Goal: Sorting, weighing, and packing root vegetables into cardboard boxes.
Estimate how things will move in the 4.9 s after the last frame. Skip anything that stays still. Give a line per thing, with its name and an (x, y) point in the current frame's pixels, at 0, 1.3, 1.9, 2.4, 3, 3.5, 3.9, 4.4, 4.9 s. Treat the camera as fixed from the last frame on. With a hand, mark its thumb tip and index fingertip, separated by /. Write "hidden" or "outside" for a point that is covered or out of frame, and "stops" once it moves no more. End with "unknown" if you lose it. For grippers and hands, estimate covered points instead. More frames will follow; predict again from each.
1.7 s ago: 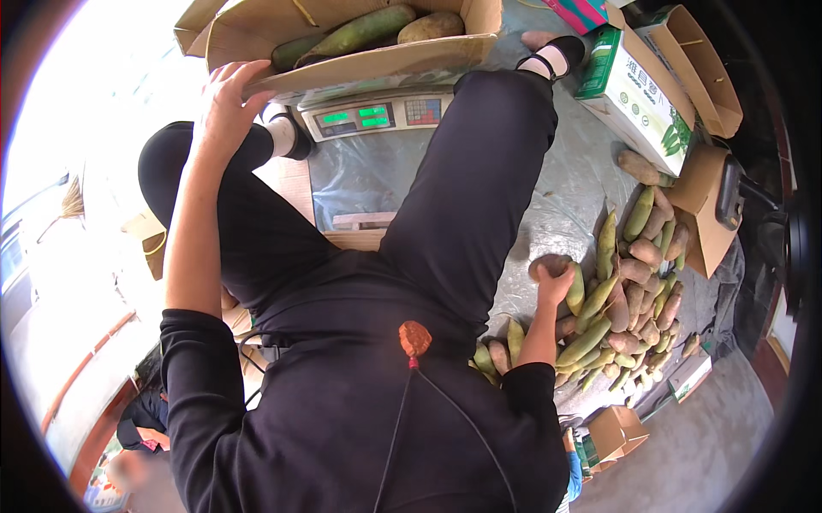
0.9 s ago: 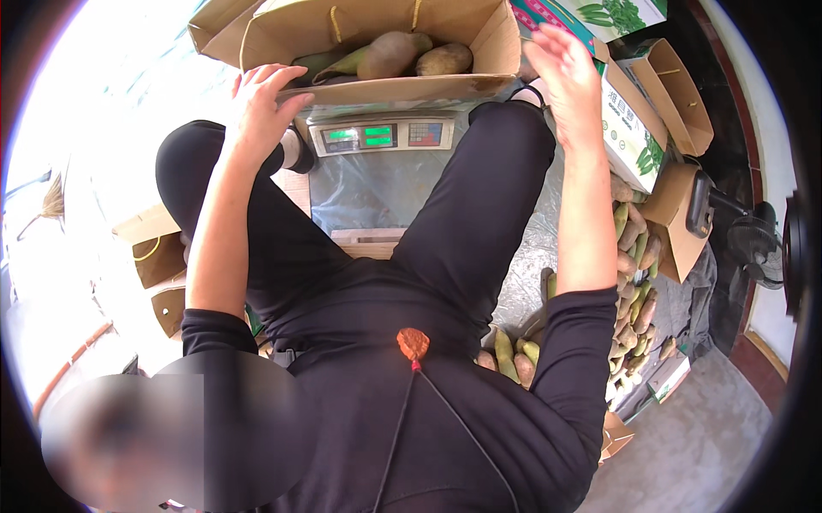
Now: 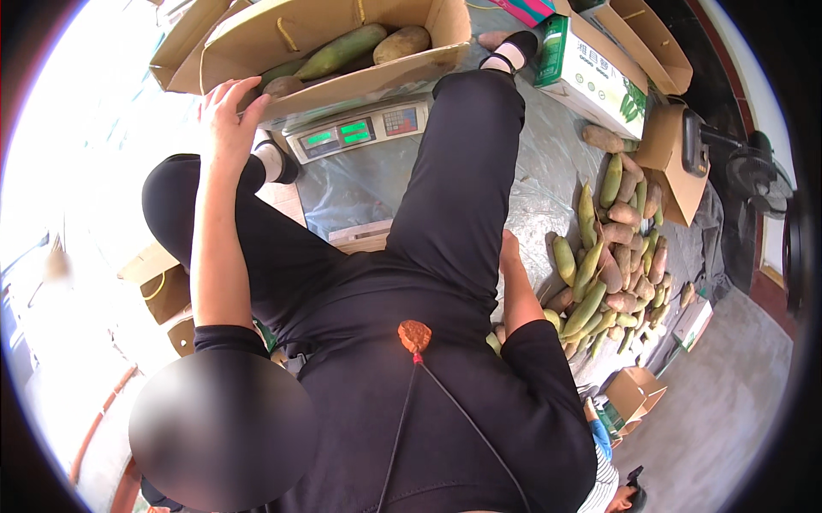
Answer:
cardboard box with yellow handles, filled with radishes: (331, 54) (331, 54) (331, 54) (335, 46) (329, 46) (337, 48) (331, 46) (214, 81) (150, 204)
plump brown radish: (283, 87) (283, 87) (283, 87) (301, 84) (355, 45) (355, 45) (323, 53) (203, 84) (147, 196)
left hand: (264, 99)/(257, 80) (207, 94)/(185, 81) (212, 85)/(205, 69) (290, 77)/(290, 64) (190, 62)/(187, 48) (227, 83)/(215, 87) (226, 96)/(216, 111) (132, 152)/(136, 159) (100, 247)/(99, 248)
right hand: (488, 232)/(489, 228) (555, 166)/(557, 156) (468, 22)/(478, 26) (460, 32)/(464, 31) (448, 31)/(455, 30) (449, 28)/(469, 37) (456, 26)/(471, 33) outside (178, 150)/(185, 147)

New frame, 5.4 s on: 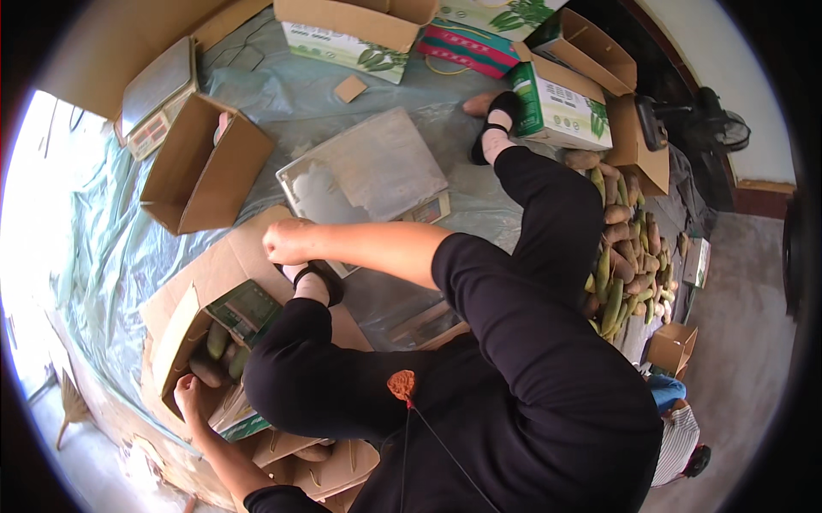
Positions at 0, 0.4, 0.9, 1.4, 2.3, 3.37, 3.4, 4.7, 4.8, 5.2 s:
cardboard box with yellow handles, filled with radishes: (216, 353) (187, 375) stops
open green-and-white cardboard box with yellow handles: (353, 32) (353, 32) (353, 32) (353, 32) (355, 9) (400, 138) (397, 141) (337, 165) (339, 163) (327, 169)
left hand: (194, 378)/(191, 376) (209, 336)/(208, 329) (270, 275)/(274, 260) (289, 267)/(284, 254) (316, 262)/(309, 247) (358, 249)/(348, 184) (369, 250)/(361, 185) (322, 225)/(307, 205) (326, 224)/(309, 205) (316, 230)/(297, 212)
right hand: (273, 258)/(273, 257) (407, 154)/(399, 156) (538, 154)/(537, 156) (509, 113)/(508, 113) (387, 55)/(390, 49) (479, 151)/(479, 142) (478, 154)/(476, 144) (530, 305)/(530, 302) (542, 298)/(543, 295) (567, 279)/(569, 269)

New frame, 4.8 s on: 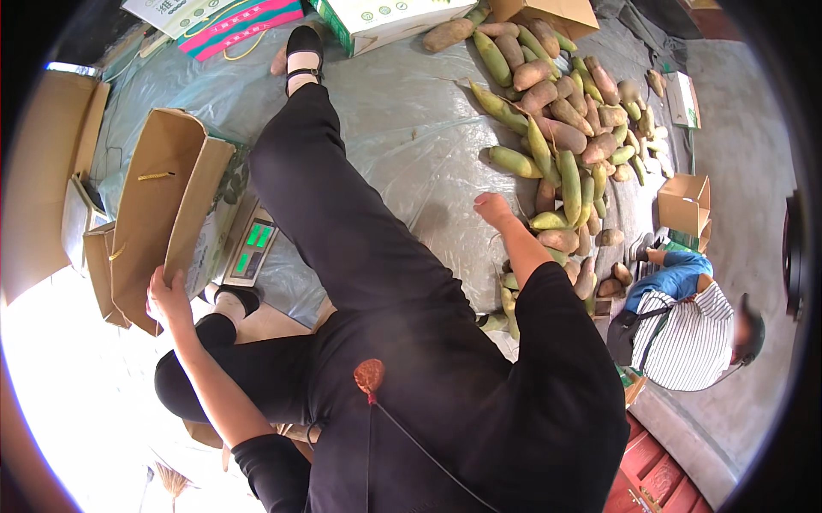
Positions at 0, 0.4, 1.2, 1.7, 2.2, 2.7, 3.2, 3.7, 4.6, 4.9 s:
short green radish: (514, 162) (506, 160) (513, 171) (473, 132) (196, 40) (185, 214) hidden hidden (209, 170) (209, 170)
tapered green radish: (541, 149) (541, 149) (541, 149) (541, 149) (541, 149) (541, 149) (519, 154) (500, 159) (471, 182) (447, 128)
left hand: (178, 274)/(164, 267) (175, 283)/(160, 278) (174, 283)/(165, 277) (183, 289)/(177, 280) (186, 280)/(177, 271) (183, 282)/(175, 274) (180, 285)/(170, 278) (174, 291)/(167, 286) (178, 286)/(173, 282) (180, 284)/(174, 278)
right hand: (474, 207)/(477, 202) (498, 173)/(497, 160) (492, 168)/(490, 159) (484, 126)/(495, 114) outside (181, 195)/(182, 184) (367, 40)/(372, 29) (505, 168)/(516, 154) (468, 197)/(476, 176) (429, 130)/(439, 109)

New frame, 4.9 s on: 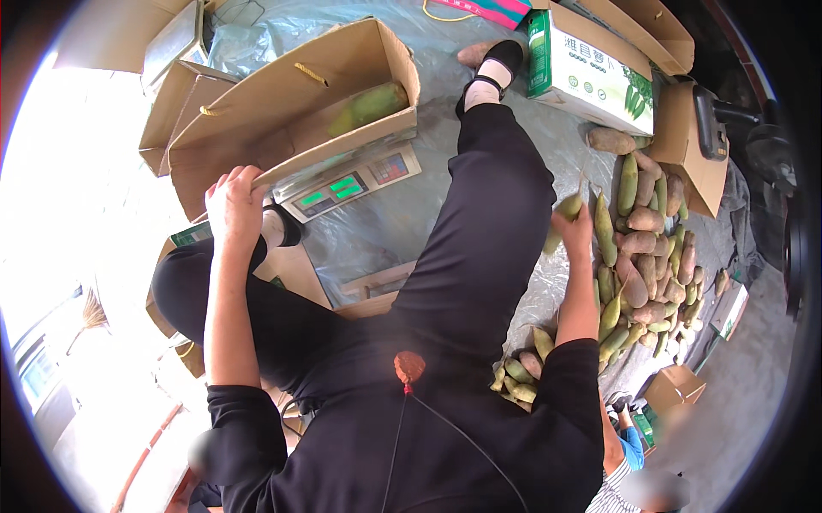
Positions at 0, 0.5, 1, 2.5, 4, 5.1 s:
open green-and-white cardboard box with yellow handles: (295, 115) (291, 118) (295, 120) (286, 114) (290, 123) (274, 136)
tapered green radish: (563, 221) (363, 62) (282, 185) (282, 185) (282, 185) hidden
thick reddish-brown radish: hidden hidden hidden (453, 268) (566, 241) (287, 137)
left hand: (258, 186)/(256, 176) (265, 185)/(263, 173) (263, 183)/(260, 168) (254, 173)/(249, 157) (269, 194)/(267, 183) (262, 194)/(259, 179)
right hand: (552, 215)/(571, 203) (376, 0)/outside (387, 40)/(397, 17) (543, 326)/(547, 327) (569, 241)/(596, 232) (277, 92)/(288, 85)

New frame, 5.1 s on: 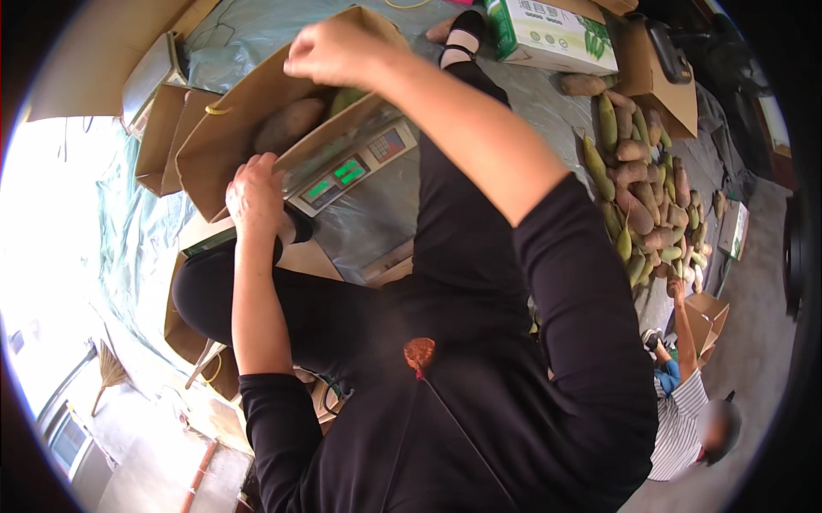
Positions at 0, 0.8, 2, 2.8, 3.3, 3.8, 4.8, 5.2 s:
open green-and-white cardboard box with yellow handles: (283, 118) (282, 106) (293, 106) (292, 103) (274, 110) (300, 103) (286, 106) (293, 106)
tan-brown radish: hidden (465, 234) (549, 35) hidden hidden hidden hidden (329, 118)
long thick green radish: (570, 340) (570, 340) (570, 340) (570, 340) (570, 340) (572, 356) (555, 322) (566, 217)
left hand: (277, 175)/(273, 161) (262, 170)/(258, 160) (277, 172)/(272, 161) (272, 164)/(266, 150) (252, 162)/(244, 153) (276, 153)/(270, 140) (267, 172)/(261, 157) (278, 174)/(275, 164)
right hand: (288, 69)/(294, 66) (458, 244)/(477, 232) (582, 45)/(598, 28) (559, 151)/(562, 144) (520, 322)/(522, 323) (548, 357)/(553, 362) (558, 318)/(567, 315) (571, 242)/(572, 227)

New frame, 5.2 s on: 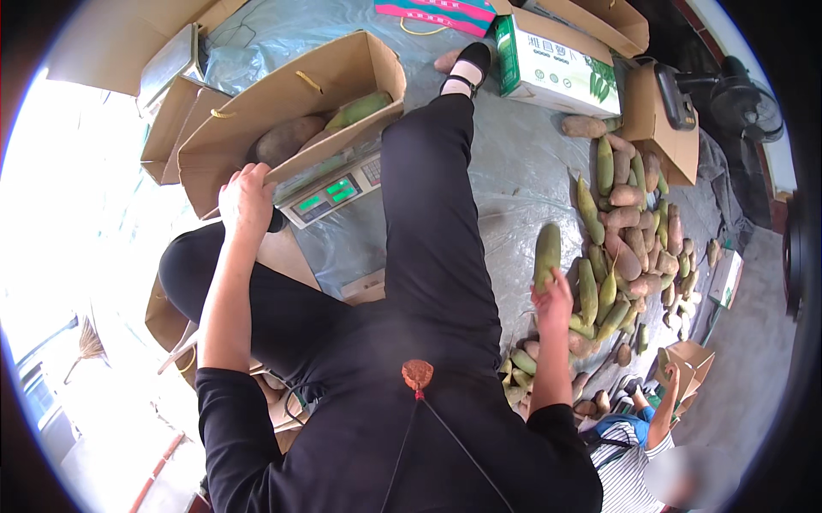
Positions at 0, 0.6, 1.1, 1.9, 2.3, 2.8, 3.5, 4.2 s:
long thick green radish: (547, 256) (343, 73) (311, 120) stops
green radish with thin root tail: (552, 341) (552, 341) (552, 341) (552, 341) (552, 344) (556, 348) (554, 320) (481, 20)
left hand: (269, 185)/(267, 175) (272, 183)/(270, 173) (267, 179)/(259, 162) (257, 169)/(251, 157) (248, 171)/(241, 158) (263, 173)/(255, 155) (258, 187)/(254, 172) (276, 173)/(270, 165)
right hand: (549, 281)/(552, 267) (404, 69)/(377, 66) (537, 200)/(536, 189) (516, 351)/(517, 346) (524, 331)/(527, 322) (529, 319)/(533, 318) (578, 307)/(575, 307) outside

